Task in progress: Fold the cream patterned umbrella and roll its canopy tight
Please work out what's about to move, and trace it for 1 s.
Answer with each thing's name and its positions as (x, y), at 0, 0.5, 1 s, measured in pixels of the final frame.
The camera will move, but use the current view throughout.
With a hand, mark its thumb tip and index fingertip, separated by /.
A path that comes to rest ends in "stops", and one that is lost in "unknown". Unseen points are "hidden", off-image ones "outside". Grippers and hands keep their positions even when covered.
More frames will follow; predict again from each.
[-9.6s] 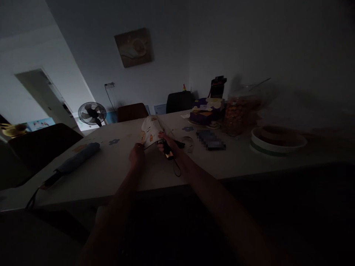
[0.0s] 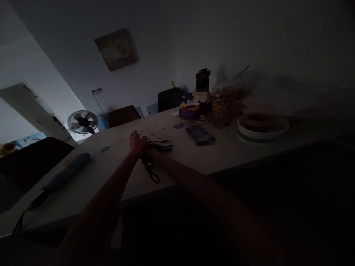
cream patterned folding umbrella: (152, 143) (149, 142) (142, 140)
left hand: (149, 136)/(144, 131) (159, 138)/(162, 137) (122, 137)/(123, 137)

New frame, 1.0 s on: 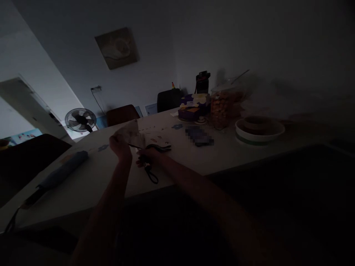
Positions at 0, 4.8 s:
left hand: (120, 137)/(122, 136) (133, 129)/(134, 132)

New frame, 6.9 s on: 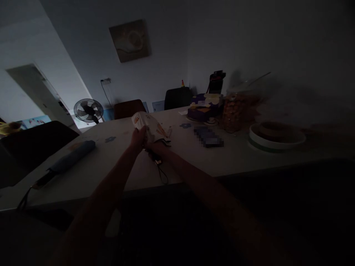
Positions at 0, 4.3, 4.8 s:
right hand: (141, 146)/(147, 149) (148, 129)/(148, 135) (150, 127)/(150, 135)

